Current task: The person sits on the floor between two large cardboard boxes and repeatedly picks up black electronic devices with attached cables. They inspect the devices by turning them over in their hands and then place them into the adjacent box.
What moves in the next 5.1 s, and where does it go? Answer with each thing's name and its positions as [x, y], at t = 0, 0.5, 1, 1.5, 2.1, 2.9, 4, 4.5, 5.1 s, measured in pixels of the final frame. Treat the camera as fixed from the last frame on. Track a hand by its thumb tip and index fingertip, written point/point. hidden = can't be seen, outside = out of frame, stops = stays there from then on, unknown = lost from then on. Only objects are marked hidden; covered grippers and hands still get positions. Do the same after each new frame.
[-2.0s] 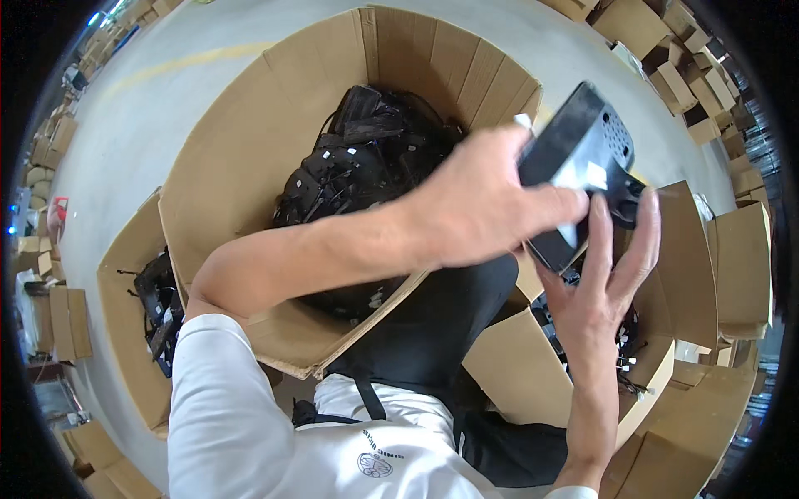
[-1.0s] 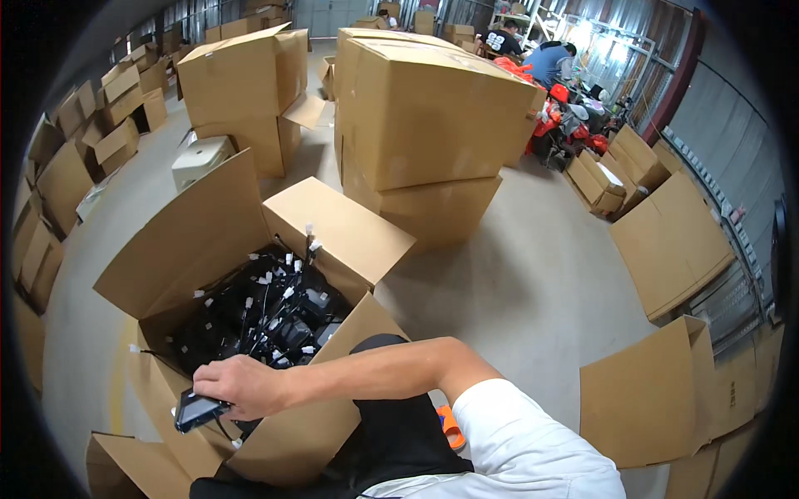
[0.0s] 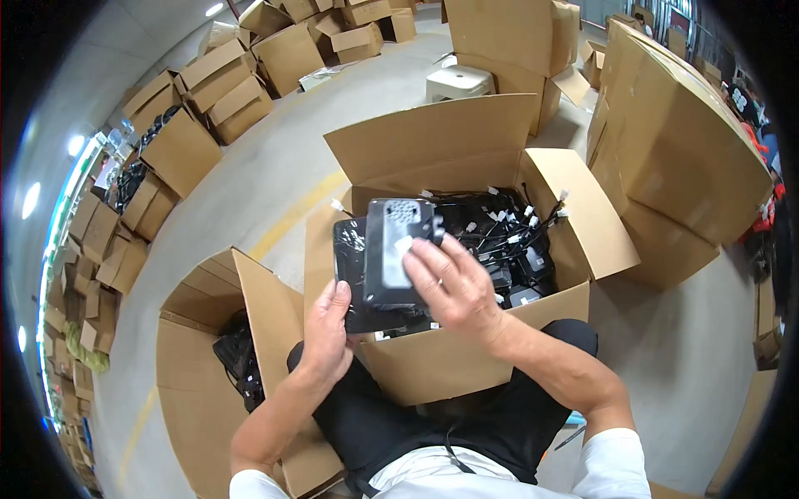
black display device with cable: [399, 252] [389, 297] [368, 304] [377, 298] [371, 266] [385, 301] [370, 301] [387, 312] [388, 316]
black display device with cable: [353, 274] [368, 274] [365, 274] [371, 274] [348, 264] [376, 282] [344, 305] [389, 288] [392, 292]
left hand: [345, 282]/[362, 275] [377, 328]/[360, 276] [339, 300]/[327, 278] [361, 310]/[350, 285] [367, 298]/[355, 272] [378, 326]/[356, 282] [352, 287]/[355, 277] [399, 332]/[375, 279] [399, 335]/[377, 282]
right hand: [425, 291]/[411, 262] [411, 274]/[417, 240] [385, 294]/[406, 262] [389, 300]/[406, 260] [381, 339]/[374, 312] [401, 310]/[411, 245] [400, 332]/[393, 323] [392, 326]/[395, 275] [393, 330]/[394, 281]

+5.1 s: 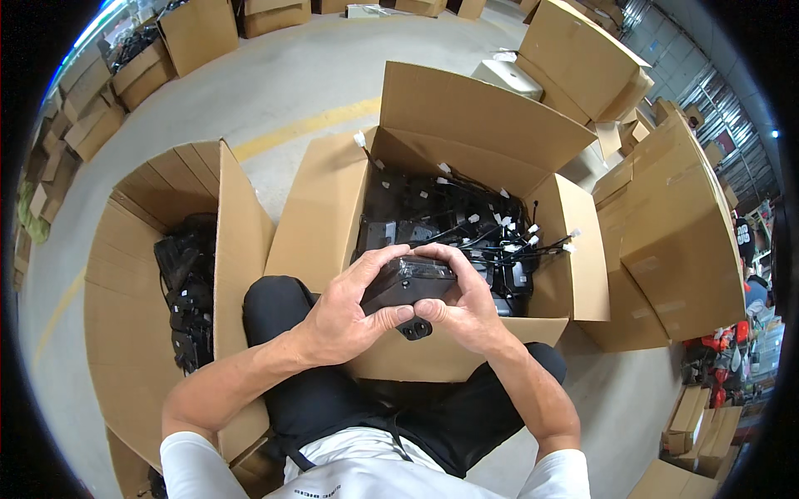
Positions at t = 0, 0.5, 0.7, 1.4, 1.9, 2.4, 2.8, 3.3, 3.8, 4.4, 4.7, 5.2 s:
black display device with cable: [407, 291] [391, 292] [410, 273] [427, 271] [424, 279] [429, 283] [427, 282] [434, 287] [52, 280] hidden hidden hidden
black display device with cable: [422, 266] [423, 270] [390, 246] [407, 225] [424, 223] [429, 230] [428, 231] [434, 233] [495, 213] [453, 230] [482, 247] [418, 239]
black display device with cable: hidden hidden hidden hidden hidden hidden hidden hidden hidden hidden [176, 308] [145, 251]
left hand: [416, 317]/[406, 248] [413, 304]/[395, 243] [407, 300]/[376, 241] [401, 320]/[393, 256] [379, 307]/[390, 260] [384, 312]/[396, 271] [379, 312]/[392, 270] [388, 322]/[395, 285] [71, 347]/[59, 326] [105, 384]/[99, 378] [193, 308]/[189, 303] [140, 286]/[138, 282]
right hand: [415, 310]/[419, 252] [407, 303]/[421, 244] [422, 280]/[439, 230] [458, 249]/[469, 227] [453, 284]/[465, 245] [453, 288]/[462, 253] [450, 287]/[459, 253] [500, 248]/[505, 214] [544, 215]/[536, 196] [490, 226]/[485, 210] [508, 241]/[508, 228] [466, 242]/[460, 227]

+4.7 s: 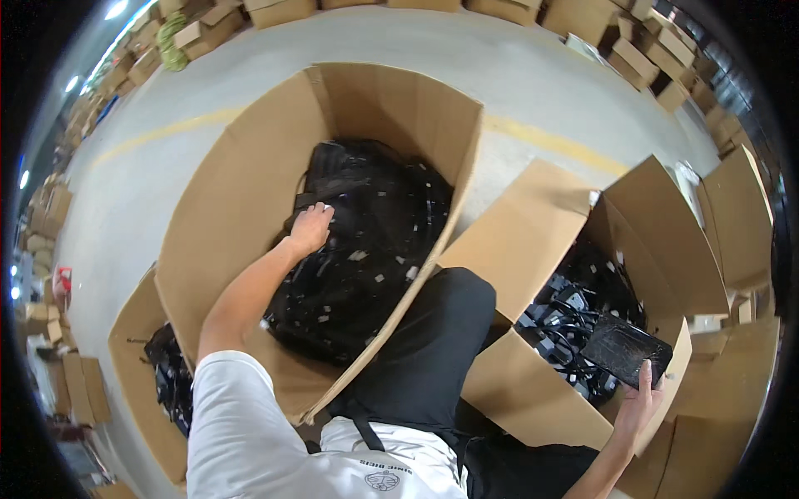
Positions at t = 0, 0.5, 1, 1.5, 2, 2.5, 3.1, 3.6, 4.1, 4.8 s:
black display device with cable: [627, 352] [608, 324] [662, 353] [664, 360] [594, 366] [551, 414] [651, 362] [615, 355] [638, 326] hidden
black display device with cable: [307, 215] [342, 156] [671, 395] [645, 387] [555, 372] [487, 430] [663, 355] [618, 362] [710, 349] [580, 372]
left hand: [326, 226]/[324, 219] [323, 188]/[323, 182] [590, 388]/[618, 381] [643, 379]/[632, 317] [543, 391]/[558, 333] [512, 427]/[542, 395] [550, 357]/[578, 317] [598, 296]/[588, 303] [613, 322]/[595, 277] [581, 361]/[587, 335]
right hand: [648, 361]/[650, 349] [637, 349]/[635, 333] [644, 384]/[647, 354] [643, 416]/[653, 383] [591, 427]/[624, 383] [554, 448]/[582, 404] [640, 398]/[670, 376] [633, 389]/[636, 376] [653, 360]/[645, 345] [571, 390]/[579, 378]

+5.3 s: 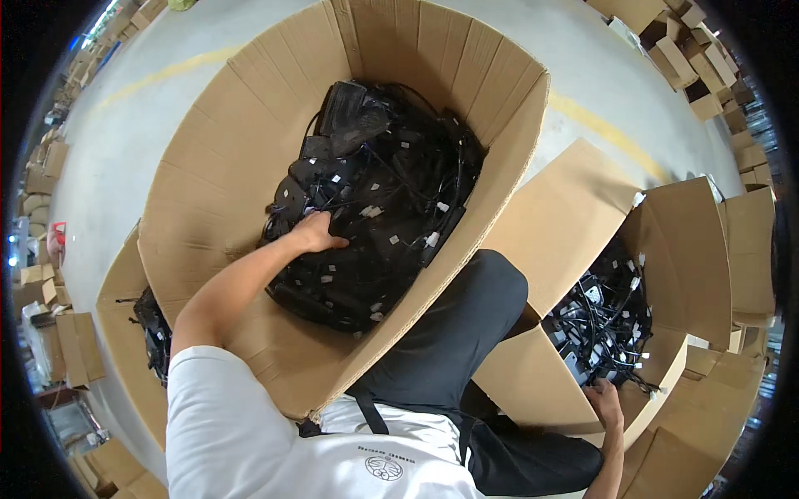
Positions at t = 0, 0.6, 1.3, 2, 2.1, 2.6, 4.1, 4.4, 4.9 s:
black display device with cable: [320, 225] [325, 177] [347, 59] [633, 233] [628, 229] [610, 303] [636, 375] [641, 369] [654, 376]
black display device with cable: hidden hidden [368, 127] [492, 359] [509, 379] [721, 339] [662, 358] [665, 352] [678, 359]
left hand: [343, 240]/[325, 226] [337, 246]/[330, 238] [316, 58]/[327, 37] [671, 191]/[645, 204] [663, 181]/[632, 193] [618, 324]/[620, 274] [661, 373]/[657, 335] [664, 368]/[661, 329] [660, 385]/[666, 332]
right hand: [584, 389]/[590, 387] [581, 374]/[591, 371] [593, 373]/[601, 368] [511, 386]/[545, 340] [534, 400]/[554, 357] [703, 379]/[706, 348] [667, 378]/[671, 356] [646, 389]/[651, 358] [646, 405]/[660, 365]

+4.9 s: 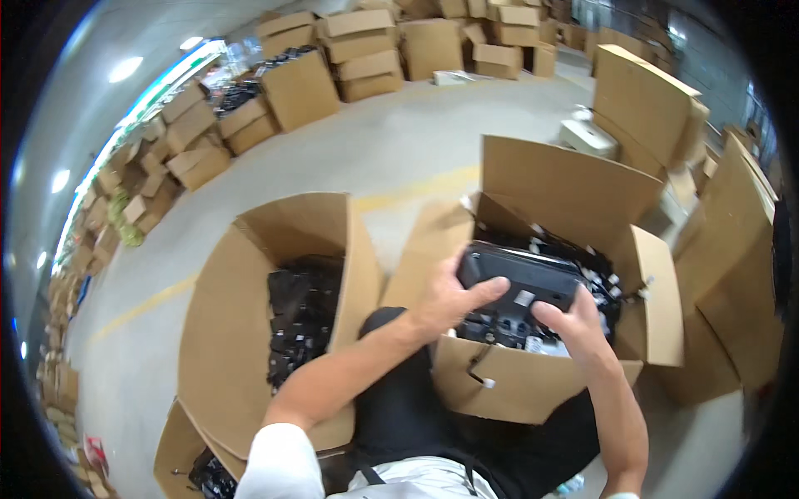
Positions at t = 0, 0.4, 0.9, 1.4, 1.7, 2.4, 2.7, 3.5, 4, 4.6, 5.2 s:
black display device with cable: [518, 286] [518, 297] [522, 312] [546, 294] [564, 233] [586, 353] [584, 353] [578, 361] [543, 342] [543, 342] hidden
black display device with cable: [524, 256] [521, 276] [523, 293] [532, 322] [551, 248] [582, 360] [580, 360] [575, 368] hidden hidden hidden
left hand: [507, 285]/[494, 255] [512, 309]/[498, 269] [514, 332]/[514, 285] [485, 267]/[498, 275] [527, 219]/[527, 220] [585, 351]/[567, 365] [583, 352]/[562, 358] [587, 360]/[574, 351] [538, 326]/[541, 305] [270, 333]/[266, 322] [294, 370]/[287, 366]
right hand: [534, 308]/[537, 275] [534, 323]/[539, 283] [526, 332]/[531, 286] [565, 306]/[578, 271] [625, 282]/[659, 253] [654, 318]/[681, 292] [632, 329]/[649, 301] [618, 329]/[627, 304] [597, 296]/[622, 289] [503, 239]/[499, 219] [543, 304]/[536, 295]

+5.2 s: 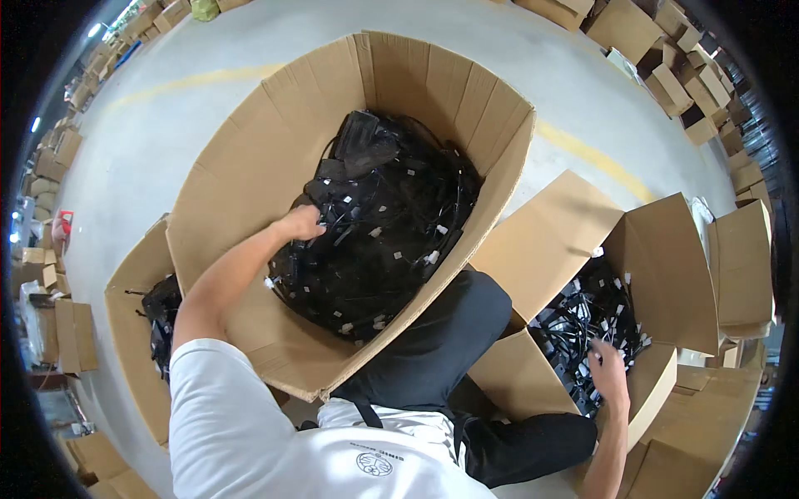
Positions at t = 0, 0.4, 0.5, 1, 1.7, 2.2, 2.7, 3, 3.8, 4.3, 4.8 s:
black display device with cable: hidden hidden hidden hidden hidden [297, 211] [471, 285] [512, 367] [624, 245] [636, 323] [599, 368]
black display device with cable: hidden hidden hidden hidden hidden [315, 227] [543, 302] [571, 380] [643, 331] [645, 304] [619, 348]
left hand: [320, 232]/[313, 222] [361, 245]/[350, 236] [367, 250]/[355, 236] [356, 259]/[353, 234] [353, 256]/[358, 247] [307, 216]/[308, 204] [485, 326]/[508, 284] [536, 377]/[559, 359] [594, 269]/[610, 228] [608, 358]/[634, 303] [599, 365]/[589, 329]
right hand: [593, 354]/[594, 340] [582, 379]/[583, 372] [578, 378]/[579, 371] [577, 377]/[578, 371] [574, 375]/[575, 367] [572, 376]/[574, 368] [586, 353]/[596, 290] [574, 402]/[592, 340] [657, 329]/[654, 323] [650, 373]/[657, 349] [618, 380]/[626, 364]

